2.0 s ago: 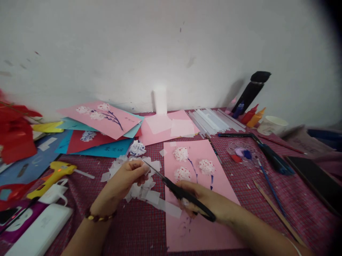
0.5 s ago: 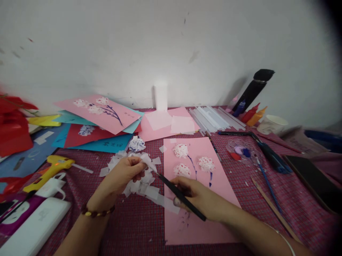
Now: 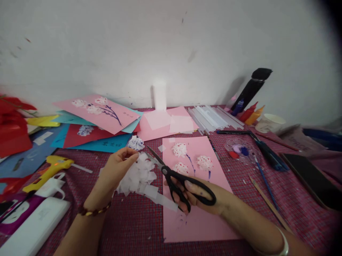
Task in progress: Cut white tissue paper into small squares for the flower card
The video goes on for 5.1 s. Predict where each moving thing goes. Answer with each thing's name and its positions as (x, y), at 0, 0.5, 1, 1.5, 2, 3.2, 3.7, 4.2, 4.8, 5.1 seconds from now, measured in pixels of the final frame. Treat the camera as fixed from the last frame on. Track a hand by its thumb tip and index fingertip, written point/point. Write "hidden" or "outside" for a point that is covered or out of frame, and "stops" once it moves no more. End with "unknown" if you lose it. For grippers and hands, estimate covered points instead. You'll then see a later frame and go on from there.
black-handled scissors: (176, 179) (212, 147) (218, 147) (208, 149) (203, 150) (198, 165) (193, 166) (180, 192) stops
long white tissue strip: (162, 200) (162, 200) (162, 200) (162, 200) (162, 200) (162, 200) (161, 198) (153, 195) stops
left hand: (140, 154)/(138, 154) (162, 141)/(161, 144) (174, 138)/(171, 134) (168, 149)/(167, 144) (162, 148)/(161, 143) (156, 199)/(165, 195) (150, 189)/(151, 193) (125, 162)/(131, 168) (127, 200)/(130, 188) (132, 180)/(139, 181)
right hand: (185, 182)/(174, 192) (234, 152)/(200, 156) (237, 149)/(207, 153) (219, 152)/(200, 155) (213, 154)/(195, 155) (215, 170)/(190, 170) (209, 173)/(185, 173) (192, 216)/(175, 199) (186, 210)/(167, 195) (190, 209)/(173, 199)

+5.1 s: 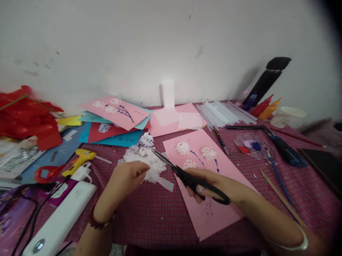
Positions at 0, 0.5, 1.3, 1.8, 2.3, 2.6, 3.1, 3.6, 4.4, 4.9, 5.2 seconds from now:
black-handled scissors: (187, 178) (186, 180) (180, 183) (180, 182) stops
long white tissue strip: (162, 181) (138, 157) (142, 175) (143, 174) (139, 169) (137, 165) (143, 171) (147, 172) (142, 170) (140, 166) (142, 163)
left hand: (145, 169)/(151, 170) (133, 151)/(133, 152) (151, 167)/(152, 149) (149, 161)/(151, 149) (141, 165)/(140, 174) (141, 159)/(141, 167) (152, 162)/(149, 171) (145, 171)/(145, 180) (150, 162)/(145, 169) (143, 162)/(140, 170) (146, 160)/(144, 167)
right hand: (197, 190)/(182, 185) (196, 192)/(186, 193) (187, 201)/(177, 192) (183, 194)/(176, 190) (185, 196)/(177, 187) (191, 197)/(182, 195) (186, 193)/(181, 191) (189, 189)/(182, 193) (184, 194)/(179, 192) (185, 189)/(182, 191) (187, 190)/(183, 193)

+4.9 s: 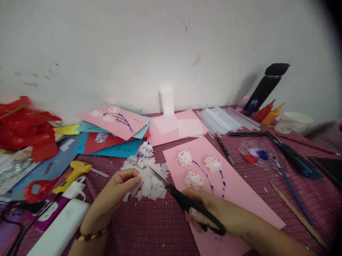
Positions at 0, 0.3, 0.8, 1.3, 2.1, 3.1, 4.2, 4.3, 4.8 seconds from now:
long white tissue strip: (139, 181) (141, 177) (144, 179) (141, 180) (145, 181) (146, 179) (150, 178) (151, 176) hidden
left hand: (142, 177)/(138, 186) (145, 174)/(143, 182) (151, 179)/(147, 188) (145, 183)/(147, 190) (146, 175)/(150, 187) (148, 179)/(148, 187) (153, 183)/(155, 160) (152, 178)/(154, 164) (147, 176)/(142, 150)
right hand: (189, 213)/(186, 212) (193, 218)/(187, 216) (186, 209)/(187, 212) (188, 210)/(186, 214) (184, 216)/(184, 214) (186, 211)/(183, 211) (194, 197)/(175, 210) (195, 193)/(176, 205) (196, 192)/(177, 204)

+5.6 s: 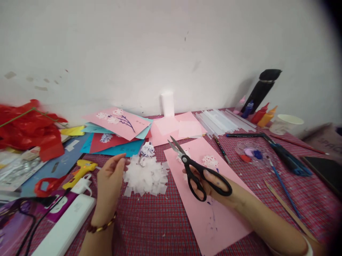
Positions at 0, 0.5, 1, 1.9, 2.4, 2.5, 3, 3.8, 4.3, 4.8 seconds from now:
black-handled scissors: (194, 169) (227, 138) (263, 130) (274, 168) (263, 201) (257, 197) (271, 215) (278, 238) outside (259, 233)
right hand: (204, 172)/(188, 174) (237, 141)/(215, 140) (271, 134)/(250, 133) (279, 188)/(260, 168) (258, 211)/(252, 191) (253, 208)/(248, 187) (264, 221)/(255, 197) outside/(266, 224) outside outside/(253, 225)

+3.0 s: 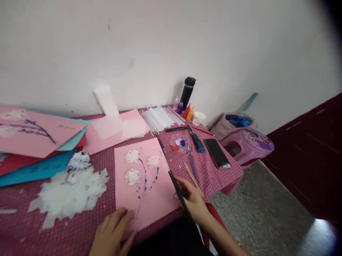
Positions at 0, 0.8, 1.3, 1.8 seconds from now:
black-handled scissors: (177, 188) (180, 199) (188, 220) (170, 202)
left hand: (130, 227)/(131, 213) (125, 239)/(138, 228) (119, 249)/(121, 238) (117, 245)/(125, 243)
right hand: (172, 194)/(171, 178) (182, 209)/(177, 193) (189, 234)/(183, 221) (177, 216)/(168, 199)

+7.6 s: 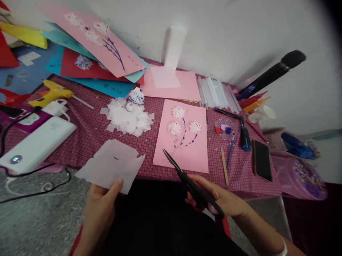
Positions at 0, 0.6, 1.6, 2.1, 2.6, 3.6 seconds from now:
black-handled scissors: (190, 184) (177, 187) (158, 163) (155, 153) (152, 149) (155, 160)
stapled white tissue sheet: hidden (122, 166) (115, 153) (111, 145) stops
right hand: (214, 214)/(184, 178) (187, 202)/(169, 183) (175, 175)/(156, 161) (165, 160)/(152, 154) (157, 152)/(150, 152) (160, 164)/(152, 161)

